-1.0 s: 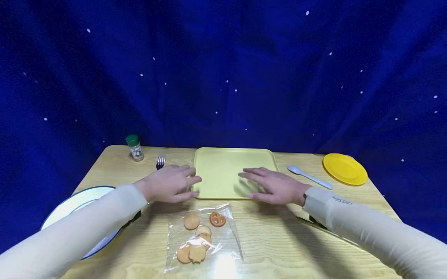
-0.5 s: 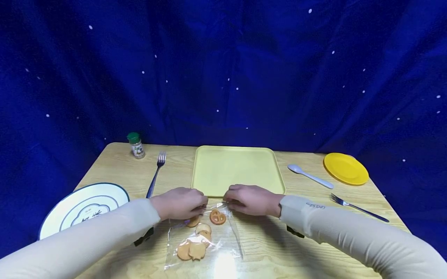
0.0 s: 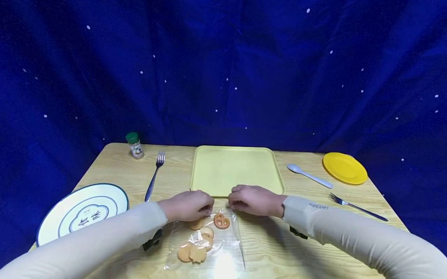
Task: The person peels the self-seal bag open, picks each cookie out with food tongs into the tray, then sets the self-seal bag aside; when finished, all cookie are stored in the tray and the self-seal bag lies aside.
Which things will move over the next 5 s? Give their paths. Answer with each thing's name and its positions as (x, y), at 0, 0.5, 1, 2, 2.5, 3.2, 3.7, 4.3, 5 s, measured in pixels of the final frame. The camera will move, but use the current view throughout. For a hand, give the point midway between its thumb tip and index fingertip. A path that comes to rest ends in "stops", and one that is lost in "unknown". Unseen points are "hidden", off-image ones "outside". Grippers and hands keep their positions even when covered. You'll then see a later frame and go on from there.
clear self-seal bag: (205, 238) (209, 238) (211, 238) (212, 238) (212, 237) (213, 235) (215, 235) (217, 234) (222, 229)
pretzel-shaped cookie: (221, 222) (226, 221) (228, 220) (227, 218) (227, 218) (228, 221) (228, 221) (229, 220) (233, 215)
round brown cookie: (197, 224) (201, 222) (203, 222) (203, 223) (203, 223) (203, 222) (203, 222) (205, 220) (209, 215)
pale round cookie: (206, 232) (210, 231) (212, 231) (212, 231) (212, 231) (212, 231) (212, 230) (213, 229) (219, 225)
scalloped golden cookie: (205, 243) (209, 242) (211, 240) (211, 240) (211, 240) (211, 239) (211, 239) (213, 237) (219, 234)
animal-shaped golden cookie: (198, 253) (201, 252) (204, 252) (205, 252) (205, 251) (204, 250) (204, 250) (205, 248) (212, 241)
round orange cookie: (185, 253) (188, 250) (191, 250) (192, 251) (192, 251) (191, 249) (191, 249) (192, 247) (200, 244)
left hand: (210, 208) (214, 206) (216, 205) (215, 205) (215, 205) (217, 205) (215, 205) (218, 203) (209, 216)
right hand: (232, 206) (239, 204) (243, 217) (238, 217) (242, 222) (247, 221) (254, 235) (243, 221) (245, 208)

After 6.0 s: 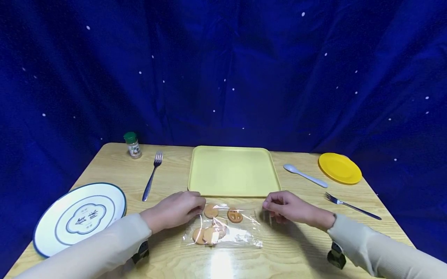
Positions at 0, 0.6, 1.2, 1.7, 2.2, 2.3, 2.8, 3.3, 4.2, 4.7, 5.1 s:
metal food tongs: (330, 223) (334, 226) (325, 215) (296, 217) (278, 218) (275, 218) (296, 217) (279, 180) (238, 162) (255, 159) (294, 197)
pretzel-shaped cookie: (235, 215) (235, 215) (235, 215) (235, 215) (234, 215) (231, 213) (251, 209) (244, 170) (210, 156) stops
right hand: (265, 204) (324, 224) (316, 214) (290, 217) (273, 216) (272, 217) (293, 217) (280, 185) (238, 167) (254, 163) (293, 199)

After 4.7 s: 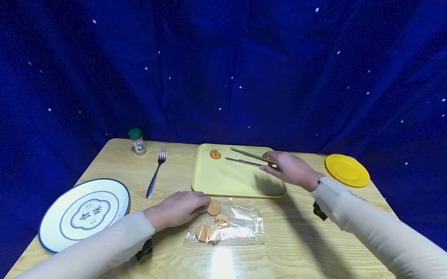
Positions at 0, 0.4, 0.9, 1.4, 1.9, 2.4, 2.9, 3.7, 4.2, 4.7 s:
metal food tongs: (263, 161) (302, 201) (299, 221) (261, 211) (256, 208) (253, 208) (258, 207) (294, 208) (286, 178) (264, 171)
round brown cookie: (214, 208) (214, 208) (214, 208) (214, 208) (214, 206) (214, 204) (218, 205) (250, 195) (252, 160) (236, 155)
right hand: (260, 163) (299, 201) (296, 221) (257, 210) (252, 206) (254, 210) (260, 211) (295, 212) (284, 181) (260, 172)

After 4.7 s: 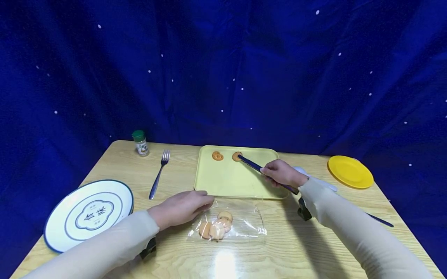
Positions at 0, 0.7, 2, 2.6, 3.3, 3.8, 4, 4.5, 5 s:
metal food tongs: (266, 172) (271, 168) (309, 210) (273, 213) (273, 213) (279, 214) (279, 214) (312, 204) (296, 169)
pale round cookie: (225, 217) (225, 217) (225, 217) (225, 217) (227, 220) (236, 217) (237, 217) (271, 201) (268, 158)
right hand: (262, 173) (265, 171) (303, 210) (269, 210) (269, 212) (273, 211) (273, 212) (308, 202) (294, 172)

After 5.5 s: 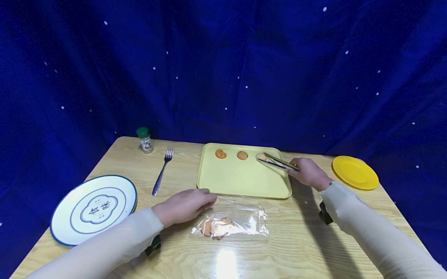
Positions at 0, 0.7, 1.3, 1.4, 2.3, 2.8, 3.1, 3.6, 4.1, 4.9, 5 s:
metal food tongs: (285, 165) (310, 190) (300, 216) (292, 217) (270, 222) (305, 218) (318, 198) (258, 180) (253, 179) (310, 205) (310, 212)
scalloped golden cookie: (226, 224) (226, 224) (226, 224) (226, 224) (227, 225) (259, 212) (274, 189) (224, 175) (219, 175) stops
right hand: (286, 169) (308, 192) (297, 214) (290, 214) (268, 218) (300, 215) (312, 198) (258, 183) (252, 179) (306, 205) (305, 211)

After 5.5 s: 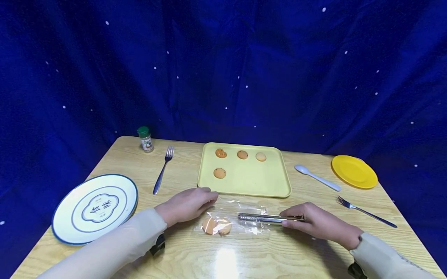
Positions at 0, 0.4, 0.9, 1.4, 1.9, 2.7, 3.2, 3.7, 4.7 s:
metal food tongs: (281, 219) (268, 222) (276, 216) (271, 219) (289, 213) (284, 176) (276, 177) (276, 181) (317, 208)
animal-shaped golden cookie: (223, 226) (225, 227) (233, 219) (232, 218) (250, 211) (251, 170) (244, 171) stops
right hand: (280, 217) (268, 222) (274, 217) (271, 220) (289, 214) (280, 180) (272, 177) (270, 184) (314, 208)

